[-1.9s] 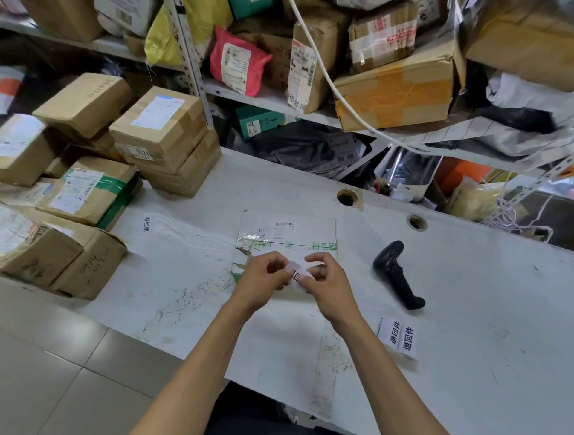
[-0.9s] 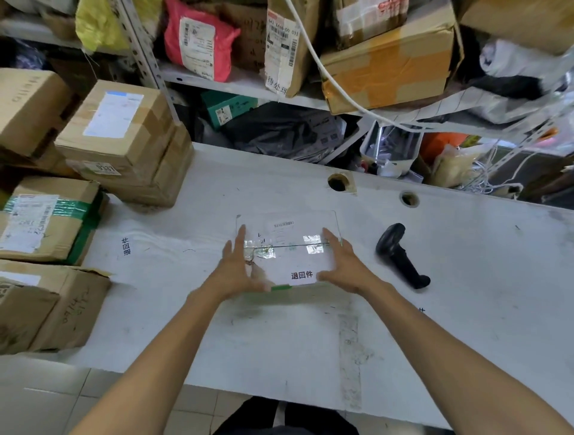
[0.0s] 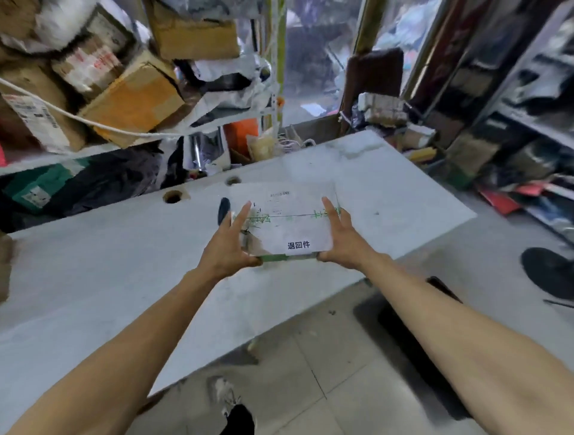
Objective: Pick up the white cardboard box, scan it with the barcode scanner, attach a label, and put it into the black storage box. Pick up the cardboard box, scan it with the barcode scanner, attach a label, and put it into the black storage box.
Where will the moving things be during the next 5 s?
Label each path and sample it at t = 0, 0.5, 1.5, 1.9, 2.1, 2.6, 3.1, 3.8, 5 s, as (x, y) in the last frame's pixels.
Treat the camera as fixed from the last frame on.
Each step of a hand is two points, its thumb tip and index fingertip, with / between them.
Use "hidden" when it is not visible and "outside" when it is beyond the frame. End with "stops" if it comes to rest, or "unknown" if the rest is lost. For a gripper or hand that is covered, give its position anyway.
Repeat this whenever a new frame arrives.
white cardboard box with green tape: (287, 220) (513, 293) (486, 314) (461, 317) (452, 318) (441, 319) (434, 314) (489, 301) hidden
white label sticker: (299, 245) (520, 329) (483, 327) (455, 327) (446, 328) (433, 325) (428, 322) hidden hidden
left hand: (266, 262)/(250, 199) (467, 319)/(486, 256) (465, 321)/(481, 289) (444, 321)/(458, 298) (435, 321)/(451, 300) (428, 325)/(449, 310) (421, 323)/(442, 310) (480, 305)/(500, 274) (38, 410)/outside
right hand: (318, 256)/(324, 195) (532, 355)/outside (485, 337)/(521, 325) (458, 337)/(481, 326) (449, 338)/(469, 326) (436, 339)/(451, 320) (443, 339)/(447, 318) (500, 313)/(525, 294) (50, 377)/(22, 315)

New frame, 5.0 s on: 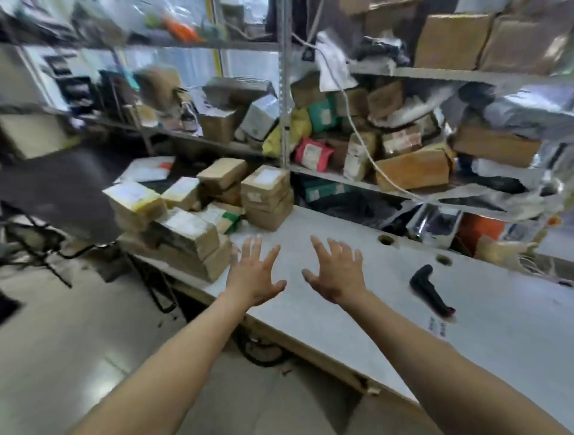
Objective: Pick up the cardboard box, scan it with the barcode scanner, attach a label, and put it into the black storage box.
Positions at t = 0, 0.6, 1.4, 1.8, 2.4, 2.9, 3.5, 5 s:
brown cardboard box with blue-white shipping label: (265, 186) (265, 186) (265, 176) (285, 172) (366, 256) (381, 263) (387, 262) (376, 257)
black barcode scanner: (430, 290) (430, 290) (430, 290) (430, 290) (430, 290) (419, 285) (421, 245) (425, 272)
left hand: (286, 276)/(277, 239) (255, 206)/(246, 173) (254, 192)/(259, 170) (276, 192)/(278, 164) (369, 282)/(356, 247) (382, 293)/(365, 252) (404, 280)/(366, 255) (362, 268)/(369, 248)
right hand: (303, 266)/(314, 233) (265, 197)/(284, 178) (254, 192)/(275, 169) (280, 193)/(294, 167) (369, 284)/(375, 249) (422, 296)/(429, 286) (416, 236)/(416, 246) (433, 291)/(439, 278)

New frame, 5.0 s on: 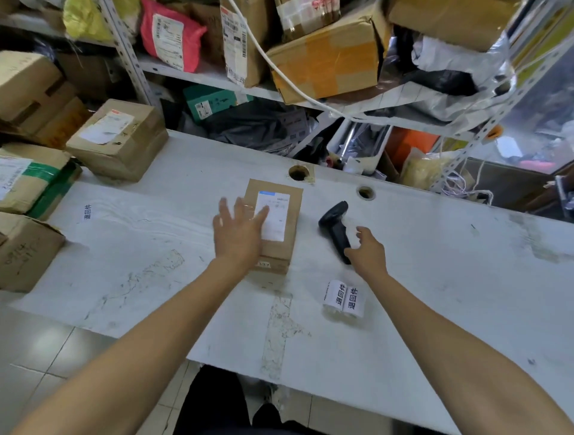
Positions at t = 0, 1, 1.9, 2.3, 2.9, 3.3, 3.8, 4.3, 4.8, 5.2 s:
strip of white labels: (344, 298) (333, 292) (333, 294) (328, 292) (320, 294) (319, 297) (330, 301) (326, 309) stops
white label sticker: hidden hidden hidden hidden hidden hidden (336, 274) (331, 266) (274, 254) (264, 244)
left hand: (253, 241)/(263, 208) (322, 285)/(325, 282) (315, 280)/(316, 273) (316, 278)/(315, 271) (314, 273)/(318, 264) (313, 282)/(321, 266) (309, 283)/(314, 270) (306, 253)/(322, 273) (257, 246)/(260, 248) (250, 236)/(252, 238)
right hand: (349, 252)/(358, 231) (331, 291)/(333, 277) (345, 265)/(342, 264) (335, 282)/(341, 263) (321, 274)/(321, 276) (322, 278)/(318, 279) (354, 277)/(348, 281) (344, 256)/(344, 262) (293, 253)/(282, 253) (273, 240)/(274, 250)

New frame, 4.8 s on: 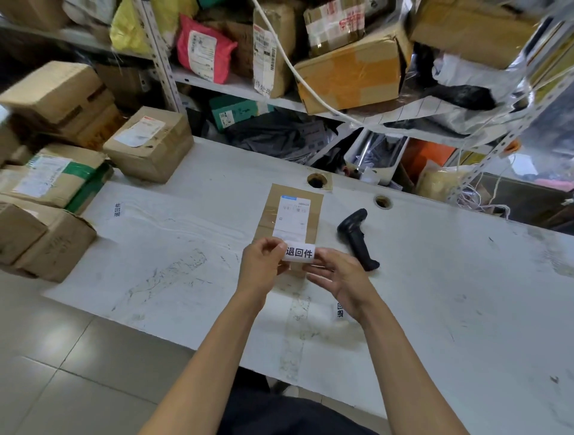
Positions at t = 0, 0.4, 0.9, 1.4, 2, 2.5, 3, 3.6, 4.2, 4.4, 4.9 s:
brown cardboard box with blue-white shipping label: (291, 222) (291, 222) (289, 225) (294, 221) outside outside outside outside outside outside outside
white label sticker: (299, 253) (287, 245) (284, 247) (294, 246) outside outside outside outside outside outside hidden
left hand: (283, 245)/(285, 247) (274, 236)/(275, 238) (275, 260)/(266, 209) (272, 257)/(280, 202) outside outside outside outside outside outside outside
right hand: (318, 253)/(307, 253) (296, 241)/(297, 250) (285, 254)/(306, 216) (288, 266)/(324, 206) outside outside outside outside outside outside outside

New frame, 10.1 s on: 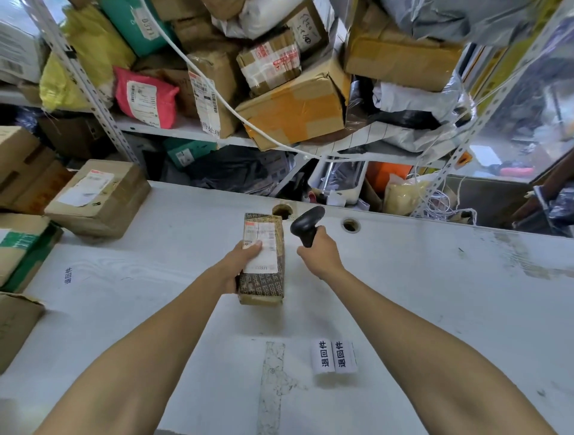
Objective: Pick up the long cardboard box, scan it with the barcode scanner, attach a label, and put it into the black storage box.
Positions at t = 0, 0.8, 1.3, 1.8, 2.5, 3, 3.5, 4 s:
long patterned cardboard box: (262, 257) (263, 286) stops
black barcode scanner: (308, 228) (334, 283) stops
strip of white labels: (333, 355) (339, 355) (310, 347) (321, 339) (318, 347) (324, 344) (320, 358) (320, 358)
white label sticker: hidden hidden hidden hidden hidden (346, 311) (306, 324) (269, 310)
left hand: (264, 247)/(262, 248) (329, 350)/(321, 328) (304, 351)/(306, 345) (310, 339)/(309, 340) (312, 334)/(325, 334) (299, 329)/(308, 322) (293, 301)/(307, 318) (255, 309)/(252, 294)
right hand: (300, 247)/(311, 236) (355, 312)/(361, 293) (329, 345)/(331, 335) (343, 338)/(341, 330) (315, 327)/(319, 326) (355, 305)/(354, 308) (317, 314)/(326, 313) (276, 302)/(275, 310)

